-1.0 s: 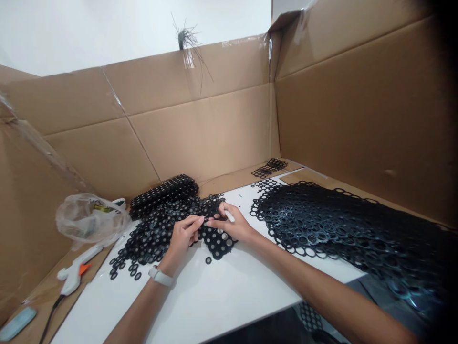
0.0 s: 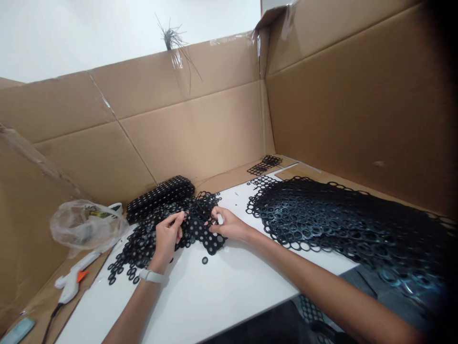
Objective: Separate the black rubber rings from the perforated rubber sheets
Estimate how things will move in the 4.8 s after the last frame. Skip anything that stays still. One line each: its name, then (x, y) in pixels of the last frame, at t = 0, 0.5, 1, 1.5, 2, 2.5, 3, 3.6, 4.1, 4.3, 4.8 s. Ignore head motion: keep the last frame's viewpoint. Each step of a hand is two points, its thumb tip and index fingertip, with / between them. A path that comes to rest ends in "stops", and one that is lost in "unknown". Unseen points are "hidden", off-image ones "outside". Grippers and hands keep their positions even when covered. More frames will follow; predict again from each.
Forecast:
black perforated rubber sheet: (209, 227) (214, 227) (213, 226) (212, 219) (212, 219) (209, 219) (210, 218) (211, 218) (210, 218) (207, 219) (209, 215)
left hand: (184, 212)/(186, 214) (166, 210)/(166, 210) (180, 215)/(182, 212) (197, 223)/(199, 217) (202, 224)/(203, 216) (201, 222)/(202, 229) (157, 210)/(159, 211) (203, 228)/(204, 221) (203, 230)/(207, 227) (195, 224)/(198, 227) (184, 218)/(186, 212)
right hand: (213, 230)/(214, 218) (217, 232)/(214, 219) (210, 231)/(218, 219) (211, 222)/(221, 213) (209, 221)/(220, 214) (207, 224)/(218, 218) (209, 223)/(221, 218) (210, 232)/(218, 217) (207, 232)/(217, 223) (206, 232)/(216, 224) (209, 235)/(219, 218)

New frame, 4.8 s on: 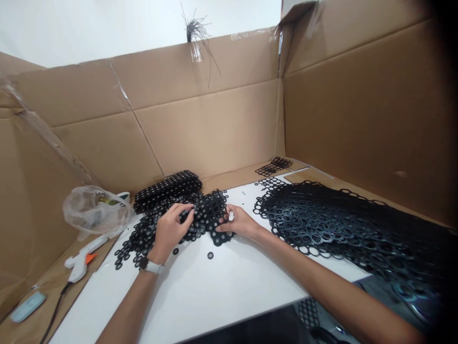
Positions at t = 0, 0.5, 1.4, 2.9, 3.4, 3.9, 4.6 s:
left hand: (192, 212)/(194, 206) (210, 224)/(211, 219) (183, 211)/(185, 213) (186, 209)/(187, 211) (188, 207)/(190, 202) (207, 220)/(209, 214) (208, 222)/(210, 222)
right hand: (217, 231)/(227, 215) (217, 228)/(228, 214) (212, 231)/(225, 217) (215, 224)/(224, 214) (215, 224)/(222, 212) (215, 221)/(222, 214) (211, 224)/(225, 217)

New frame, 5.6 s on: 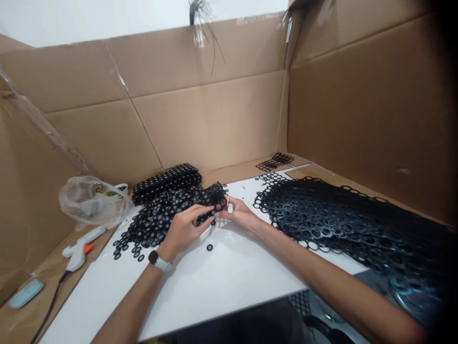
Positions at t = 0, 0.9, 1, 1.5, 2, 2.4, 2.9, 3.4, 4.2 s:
left hand: (212, 219)/(215, 209) (208, 215)/(211, 210) (209, 216)/(212, 213) (211, 216)/(213, 216) (204, 209)/(206, 214) (173, 196)/(177, 200) (194, 207)/(196, 203) (211, 218)/(212, 211) (211, 217)/(211, 212)

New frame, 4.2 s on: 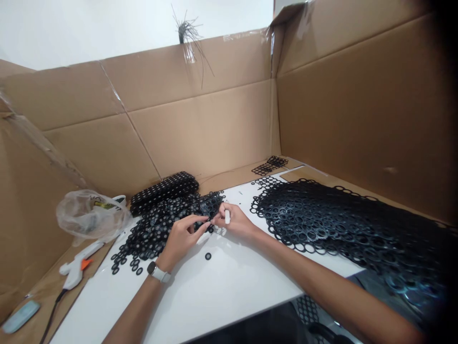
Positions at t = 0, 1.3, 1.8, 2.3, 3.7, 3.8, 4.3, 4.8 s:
black perforated rubber sheet: (212, 207) (229, 227) (246, 242) (260, 254) (267, 263) (266, 261) (258, 255) (261, 260)
white craft knife: (228, 216) (273, 247) (295, 258) (321, 271) (232, 206) (233, 204) (236, 203) (236, 211)
left hand: (208, 224)/(208, 219) (172, 209)/(175, 209) (198, 217)/(203, 217) (222, 227)/(222, 219) (222, 226)/(223, 221) (219, 223)/(221, 221) (209, 214)/(206, 212) (211, 216)/(212, 214)
right hand: (214, 221)/(222, 216) (247, 251)/(267, 248) unknown

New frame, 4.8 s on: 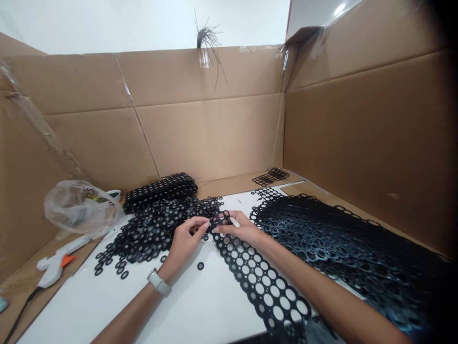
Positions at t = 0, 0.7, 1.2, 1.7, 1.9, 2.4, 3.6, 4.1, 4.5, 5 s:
black perforated rubber sheet: (256, 277) (256, 278) (253, 275) (258, 278) (257, 277) (252, 273) (250, 276) (248, 273) (245, 271) (244, 276)
left hand: (208, 223)/(209, 221) (210, 227)/(209, 235) (198, 216)/(197, 225) (166, 204)/(166, 202) (179, 211)/(181, 208) (210, 234)/(211, 225) (179, 212)/(182, 213) (211, 235)/(214, 229) (210, 232)/(212, 228) (209, 233)/(211, 237)
right hand: (214, 233)/(216, 223) (213, 233)/(208, 220) (211, 231)/(207, 217) (215, 234)/(215, 227) (214, 232)/(220, 227) (215, 229)/(217, 219) (215, 239)/(214, 227) (216, 231)/(217, 219) (216, 233)/(217, 219) (213, 241)/(214, 226)

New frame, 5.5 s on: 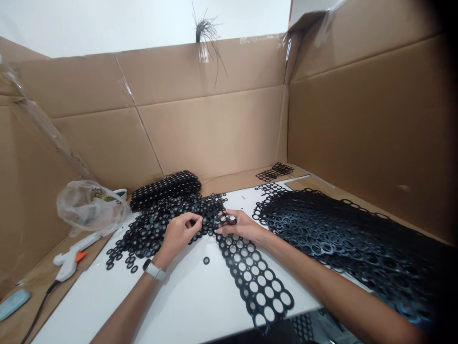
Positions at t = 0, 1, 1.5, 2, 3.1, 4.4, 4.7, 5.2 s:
black perforated rubber sheet: (248, 268) (246, 266) (244, 264) (242, 261) (237, 254) (235, 245) stops
left hand: (202, 220)/(202, 223) (215, 232)/(218, 221) (217, 229)/(219, 230) (184, 208)/(184, 204) (192, 208)/(197, 213) (213, 227)/(212, 223) (213, 229)/(214, 224) (192, 211)/(196, 215)

